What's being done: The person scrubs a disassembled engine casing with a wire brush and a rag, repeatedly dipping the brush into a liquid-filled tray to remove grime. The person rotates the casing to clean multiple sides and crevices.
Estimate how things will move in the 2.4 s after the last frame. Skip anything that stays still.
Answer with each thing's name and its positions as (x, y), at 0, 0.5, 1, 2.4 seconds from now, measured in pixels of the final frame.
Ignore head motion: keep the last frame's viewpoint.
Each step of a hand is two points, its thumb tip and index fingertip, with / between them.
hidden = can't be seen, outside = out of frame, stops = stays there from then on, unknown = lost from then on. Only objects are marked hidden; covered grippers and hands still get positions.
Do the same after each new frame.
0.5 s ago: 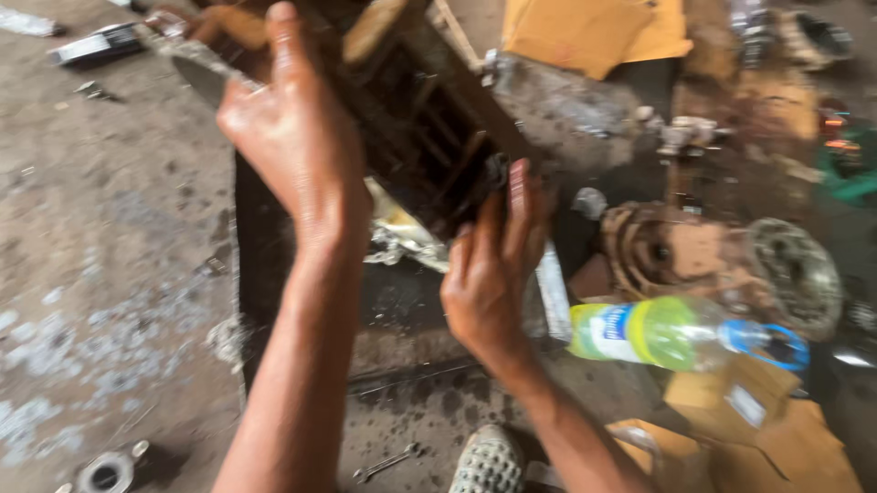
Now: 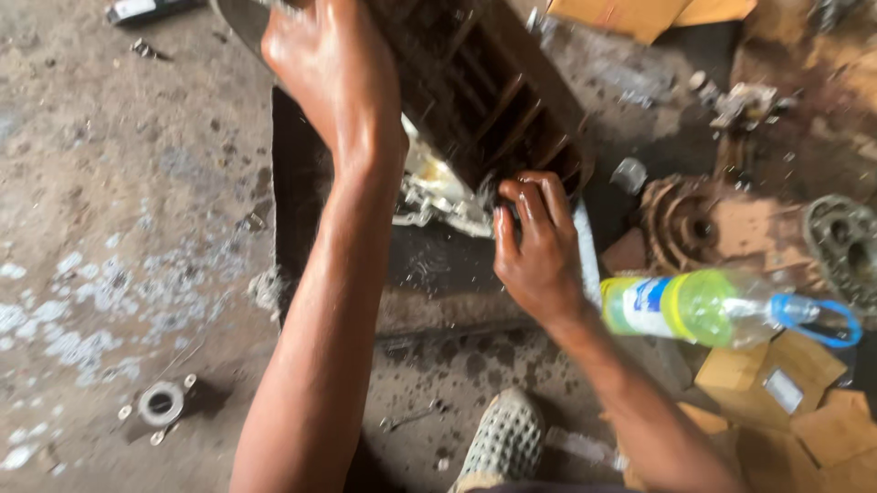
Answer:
dark ribbed engine casing: (459, 96) (471, 102) (478, 92) (484, 107)
small dark wire scrubber: (495, 196) (511, 231) (521, 254) hidden
left hand: outside/(347, 7) outside/(344, 24) outside/(368, 45) outside/(366, 14)
right hand: (503, 215)/(508, 194) (439, 243)/(455, 221) (516, 255)/(519, 238) (490, 251)/(499, 241)

